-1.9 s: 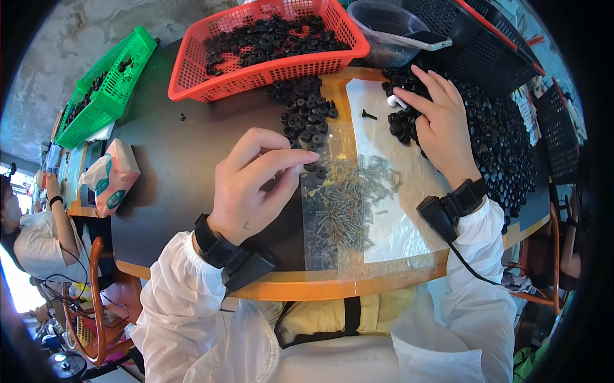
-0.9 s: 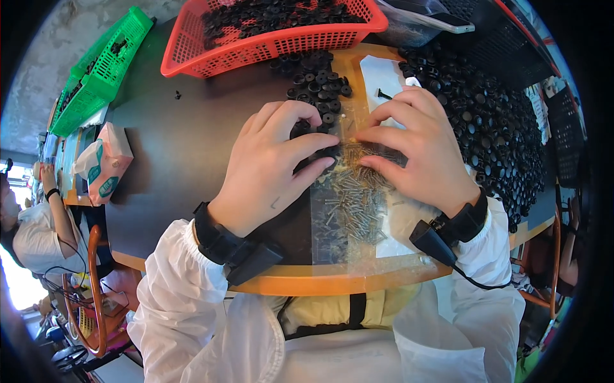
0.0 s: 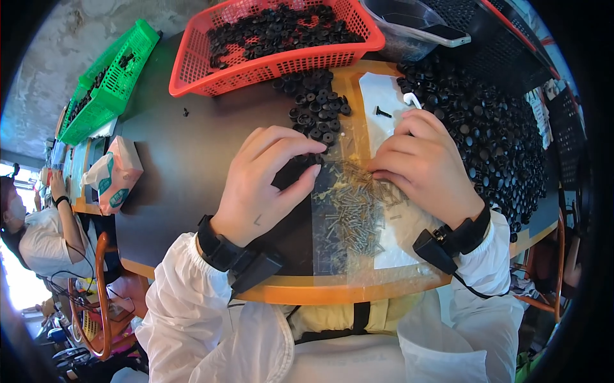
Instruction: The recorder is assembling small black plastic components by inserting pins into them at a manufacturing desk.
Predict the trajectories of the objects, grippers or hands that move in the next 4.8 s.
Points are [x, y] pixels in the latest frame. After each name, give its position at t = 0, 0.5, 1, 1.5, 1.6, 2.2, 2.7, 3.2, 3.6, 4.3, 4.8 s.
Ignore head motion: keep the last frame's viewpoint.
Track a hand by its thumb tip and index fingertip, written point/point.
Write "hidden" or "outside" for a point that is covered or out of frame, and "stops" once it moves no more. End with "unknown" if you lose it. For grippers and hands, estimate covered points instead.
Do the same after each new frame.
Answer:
black plastic cap: hidden hidden hidden hidden hidden hidden [321, 149] [322, 163] [332, 171] [337, 177] [366, 141]
left hand: [310, 169]/[316, 149] [313, 174]/[322, 153] [316, 178]/[324, 156] [327, 191]/[336, 170] [326, 190]/[335, 168] [310, 168]/[316, 145] [313, 171]/[318, 143] [321, 176]/[316, 149] [329, 185]/[325, 155] [334, 189]/[326, 132] [289, 152]/[289, 137]
right hand: [383, 176]/[382, 166] [384, 175]/[379, 164] [373, 175]/[371, 166] [364, 185]/[359, 173] [366, 179]/[360, 166] [354, 159]/[340, 140] [352, 161]/[343, 147] [355, 173]/[347, 158] [351, 173]/[343, 160] [354, 182]/[347, 167] [362, 158]/[355, 134]

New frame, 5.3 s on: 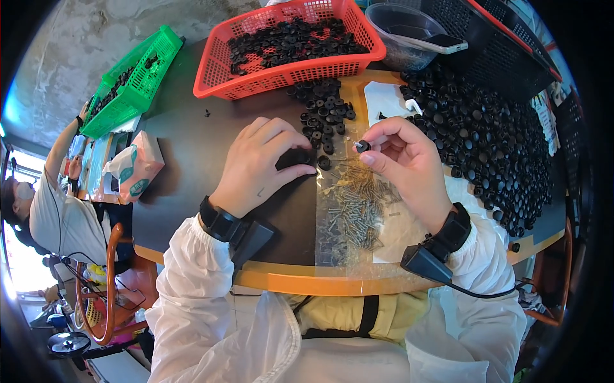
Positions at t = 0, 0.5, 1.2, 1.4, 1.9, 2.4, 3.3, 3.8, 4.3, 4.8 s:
black plastic cap: [363, 146] [353, 164] [346, 177] [348, 178] [347, 179] [351, 181] [345, 191] [345, 201] hidden hidden
small metal pin: [357, 146] [344, 163] [341, 177] [342, 178] [344, 180] [347, 181] hidden hidden hidden hidden
black round plastic socket: [309, 158] [313, 157] [332, 177] [336, 177] [336, 178] [337, 181] [339, 190] [339, 202] hidden hidden
left hand: [309, 168]/[304, 148] [313, 168]/[317, 149] [328, 189]/[334, 162] [330, 190]/[335, 161] [333, 195]/[330, 166] [336, 197]/[332, 165] [334, 204]/[333, 174] [331, 213]/[341, 185] [329, 210]/[331, 202] [327, 185]/[330, 162]
right hand: [361, 160]/[365, 140] [350, 175]/[355, 157] [346, 190]/[349, 168] [348, 190]/[353, 169] [347, 193]/[350, 171] [346, 194]/[354, 171] [342, 210]/[332, 173] [343, 216]/[330, 187] [343, 218]/[334, 199] [400, 125]/[403, 105]

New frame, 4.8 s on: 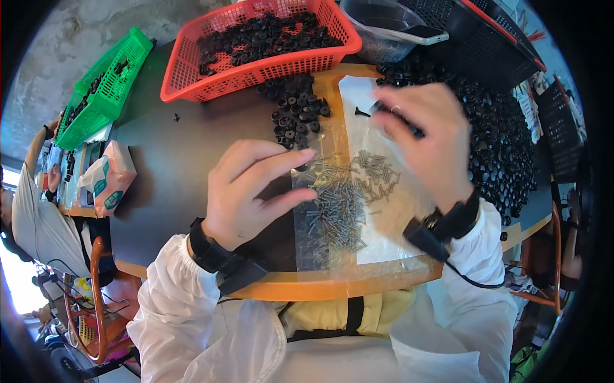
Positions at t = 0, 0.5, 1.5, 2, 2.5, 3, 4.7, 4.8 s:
black plastic cap: hidden hidden hidden [341, 140] [342, 160] [344, 163] [345, 175] [347, 174]
black screw: [362, 113] [362, 113] [363, 132] [364, 142] hidden hidden [356, 137] [356, 137]
left hand: [305, 186]/[307, 162] [292, 182]/[300, 175] [306, 194]/[306, 182] [309, 172]/[311, 156] [320, 180]/[320, 170] [316, 170]/[315, 159] [318, 184]/[323, 158] [321, 186]/[326, 158]
right hand: [380, 119]/[383, 98] [367, 118]/[361, 102] [342, 140]/[323, 127] [348, 147]/[345, 132] [347, 170]/[348, 151] [347, 176]/[348, 153] [345, 187]/[347, 166] [346, 187]/[348, 165]

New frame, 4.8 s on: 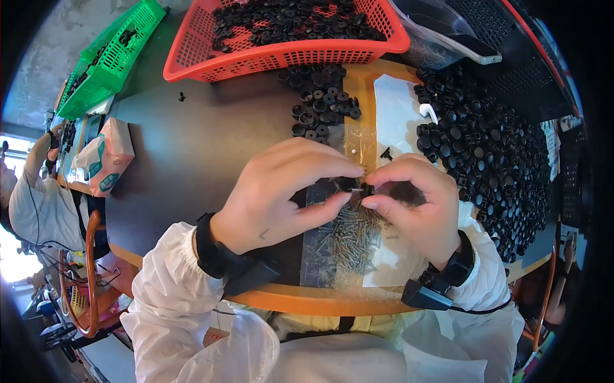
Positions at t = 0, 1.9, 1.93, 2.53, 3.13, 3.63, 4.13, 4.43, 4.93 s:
black plastic cap: [367, 191] [369, 204] [369, 204] [365, 221] hidden hidden hidden hidden hidden
black round plastic socket: [346, 183] [358, 205] [358, 205] [355, 221] [365, 241] [368, 239] [371, 238] hidden hidden
left hand: [337, 199]/[348, 171] [350, 222]/[354, 189] [350, 221]/[356, 189] [343, 220]/[369, 205] [346, 237]/[365, 229] [349, 244]/[381, 226] [363, 243]/[389, 218] [324, 242]/[316, 221] [318, 244]/[315, 227]
right hand: [364, 205]/[371, 181] [363, 220]/[374, 197] [363, 220]/[374, 197] [358, 237]/[355, 202] [362, 253]/[364, 222] [361, 256]/[366, 224] [362, 253]/[368, 220] [459, 125]/[467, 100] [373, 146]/[366, 114]

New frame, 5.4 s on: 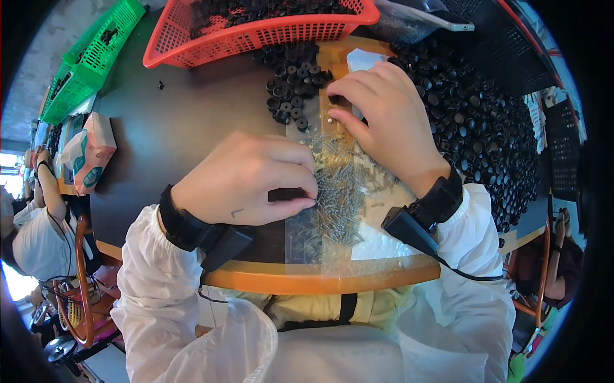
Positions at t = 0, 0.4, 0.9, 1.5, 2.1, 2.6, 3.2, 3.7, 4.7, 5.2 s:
black plastic cap: [335, 99] [335, 117] [326, 139] [335, 127] [345, 115] [342, 119] [339, 124] [331, 137] [336, 151] [333, 164]
small metal pin: hidden [318, 151] [320, 140] [327, 129] [335, 116] [330, 119] [327, 124] [323, 137] hidden hidden
black round plastic socket: hidden hidden hidden hidden hidden [283, 115] [300, 127] [311, 138] [324, 151] [325, 161]
left hand: [300, 199]/[306, 193] [302, 161]/[307, 151] [309, 150]/[312, 123] [309, 155]/[305, 112] [277, 121]/[262, 98] [275, 129]/[262, 113] [294, 143]/[289, 114] [305, 154]/[302, 121] [320, 168]/[318, 131] [307, 164]/[333, 144]
right hand: [340, 113]/[338, 92] [340, 134]/[332, 102] [332, 149]/[323, 109] [332, 165]/[318, 134] [346, 128]/[340, 105] [343, 131]/[342, 111] [340, 139]/[340, 116] [335, 150]/[332, 127] [337, 165]/[337, 140] [331, 175]/[328, 124]

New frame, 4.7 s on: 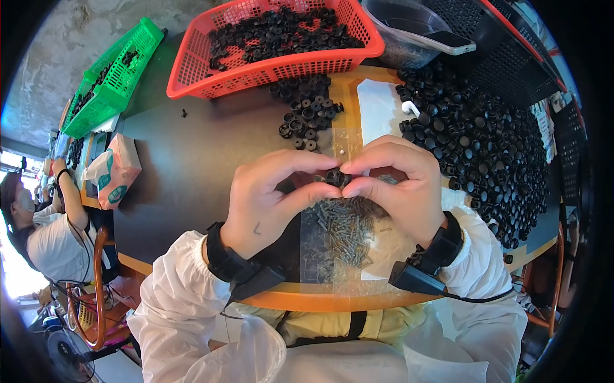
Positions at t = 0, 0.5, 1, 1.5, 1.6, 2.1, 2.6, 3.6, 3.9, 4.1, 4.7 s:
black round plastic socket: [335, 178] [336, 188] [345, 196] [346, 190] [347, 188] [349, 200] [350, 199] [352, 234] [352, 232] [354, 228] hidden
left hand: [331, 194]/[330, 159] [320, 190]/[342, 172] [329, 201]/[339, 177] [323, 193]/[342, 174] [321, 191]/[343, 173] [334, 194]/[327, 193] [336, 198]/[348, 180] [347, 244]/[352, 219] [357, 248]/[347, 214] [358, 252]/[350, 209] [285, 142]/[290, 132]
right hand: [346, 191]/[346, 168] [341, 200]/[337, 154] [352, 198]/[341, 168] [353, 196]/[339, 162] [355, 193]/[339, 160] [352, 198]/[334, 171] [351, 205]/[340, 148] [351, 252]/[360, 196] [357, 248]/[357, 200] [356, 246]/[357, 192] [445, 100]/[439, 78]

